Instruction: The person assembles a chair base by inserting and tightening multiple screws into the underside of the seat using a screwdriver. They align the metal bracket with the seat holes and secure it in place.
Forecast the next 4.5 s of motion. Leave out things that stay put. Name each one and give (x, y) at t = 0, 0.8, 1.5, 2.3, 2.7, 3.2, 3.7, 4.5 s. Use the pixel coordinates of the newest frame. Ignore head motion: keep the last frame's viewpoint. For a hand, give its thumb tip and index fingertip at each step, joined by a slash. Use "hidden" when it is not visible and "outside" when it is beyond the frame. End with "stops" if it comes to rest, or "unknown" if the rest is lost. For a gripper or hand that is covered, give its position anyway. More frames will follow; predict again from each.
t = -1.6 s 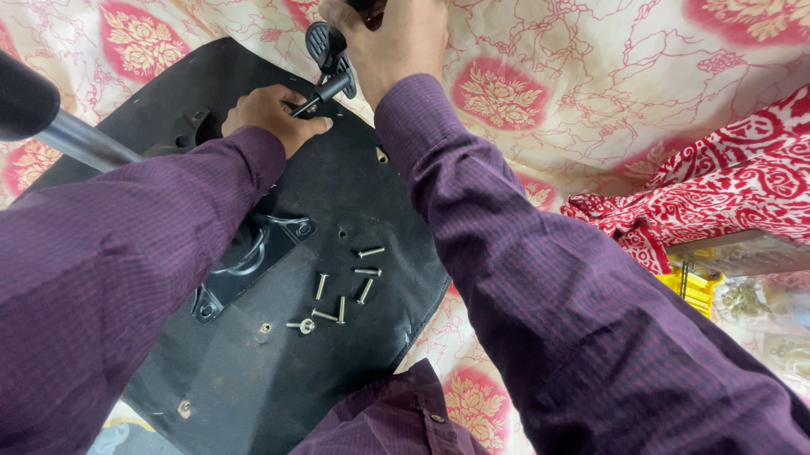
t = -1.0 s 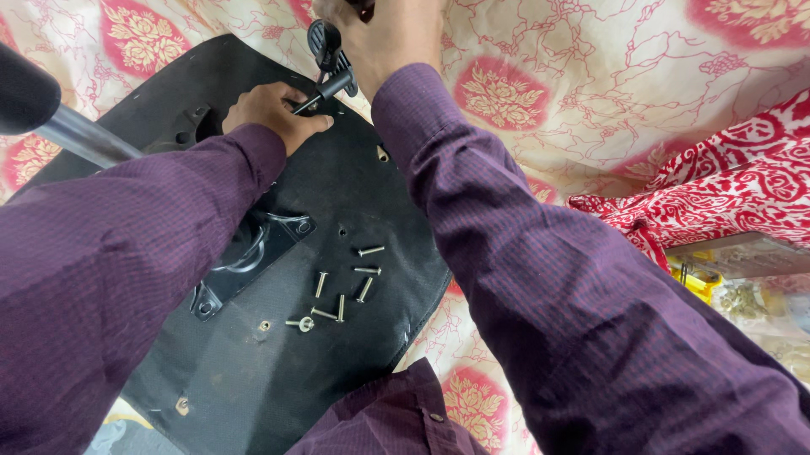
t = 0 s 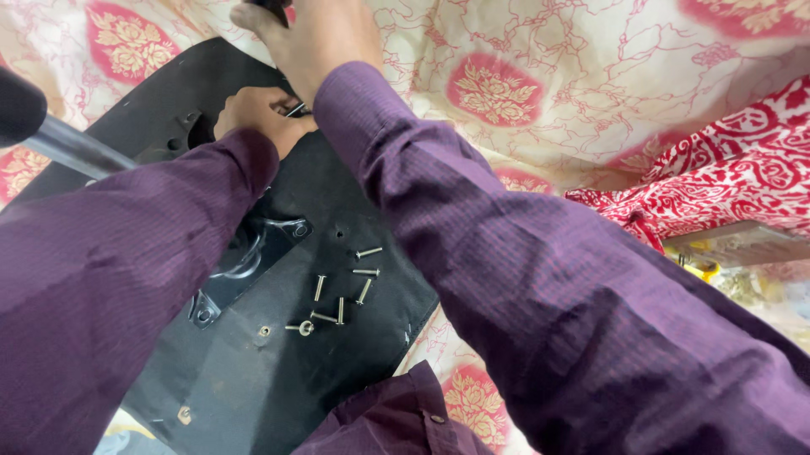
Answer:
black-handled screwdriver: (275, 9) outside (283, 13) (286, 19) (300, 14) (288, 5) (285, 15) (293, 50)
right hand: (238, 15)/outside (247, 8)/outside (292, 13)/(300, 6) (296, 9)/(301, 5) (260, 13)/(288, 3) outside outside (266, 2)/outside

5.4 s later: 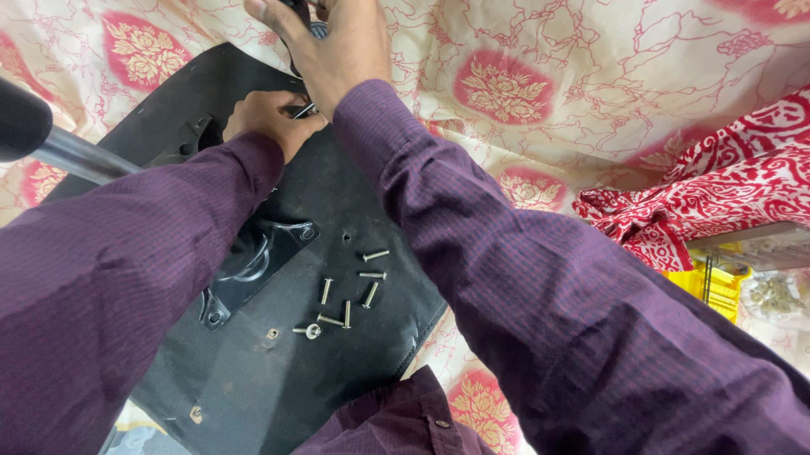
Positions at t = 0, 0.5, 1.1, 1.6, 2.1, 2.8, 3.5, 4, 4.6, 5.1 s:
black-handled screwdriver: (299, 18) (300, 36) (301, 52) (293, 55) (283, 24) (287, 29) (302, 34) (301, 49) (298, 47) (307, 48)
right hand: (254, 7)/outside outside (297, 18)/(314, 18) (282, 17)/(296, 7) (257, 29)/(279, 12) (255, 30)/(276, 13) (276, 16)/(289, 11) (287, 10)/(303, 5) (292, 3)/(302, 6) (309, 7)/outside

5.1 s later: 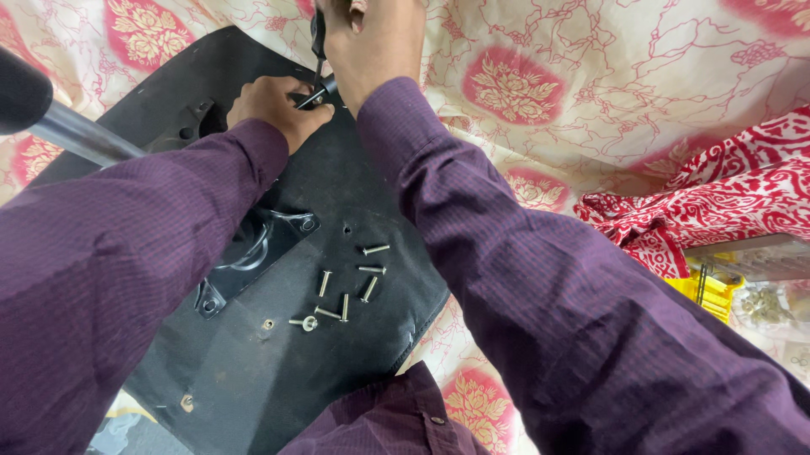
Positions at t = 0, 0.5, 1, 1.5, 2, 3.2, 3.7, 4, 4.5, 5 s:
black-handled screwdriver: (319, 35) (365, 42) (389, 133) (384, 166) stops
left hand: (330, 117)/(307, 97) (329, 111)/(309, 109) (302, 66)/(311, 88) (322, 101)/(309, 84) stops
right hand: outside (397, 28)/(440, 9) (391, 157)/(428, 149) (388, 209)/(407, 178) (384, 209)/(404, 180) (383, 207)/(404, 176) stops

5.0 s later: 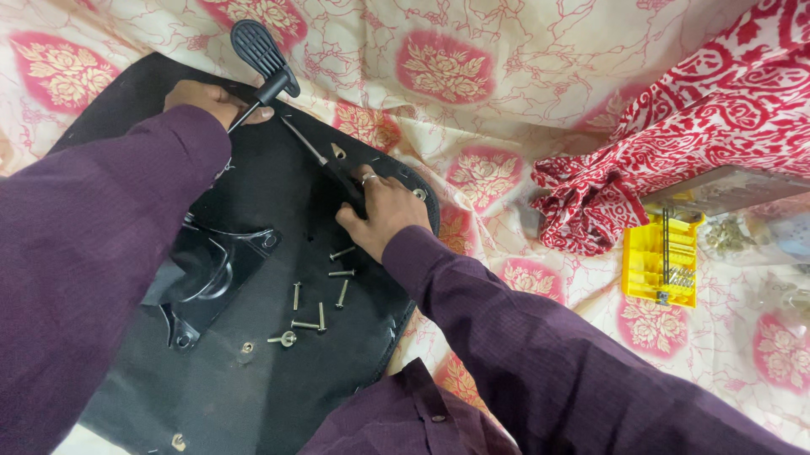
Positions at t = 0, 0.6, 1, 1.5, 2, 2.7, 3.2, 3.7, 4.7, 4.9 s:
left hand: (267, 119)/(244, 114) (263, 121)/(252, 110) (262, 121)/(251, 107) (263, 119)/(250, 105) (265, 119)/(247, 108) (258, 106)/(242, 104) (257, 105)/(251, 101) (254, 106)/(254, 101) (268, 124)/(255, 105) (264, 117)/(252, 105)

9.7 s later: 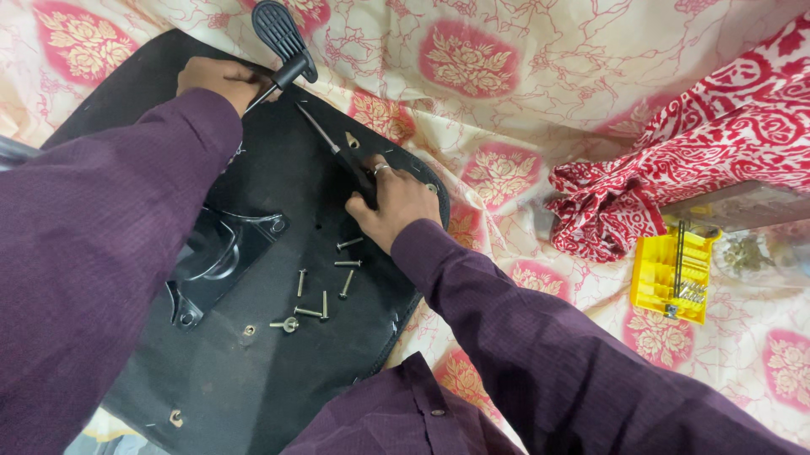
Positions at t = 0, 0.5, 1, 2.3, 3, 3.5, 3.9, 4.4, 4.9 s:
left hand: (271, 89)/(262, 81) (266, 80)/(266, 71) (271, 81)/(274, 79) (269, 79)/(268, 89) (269, 61)/(273, 82) (279, 84)/(247, 74) (276, 97)/(261, 86) (274, 88)/(255, 78) (275, 90)/(270, 77)

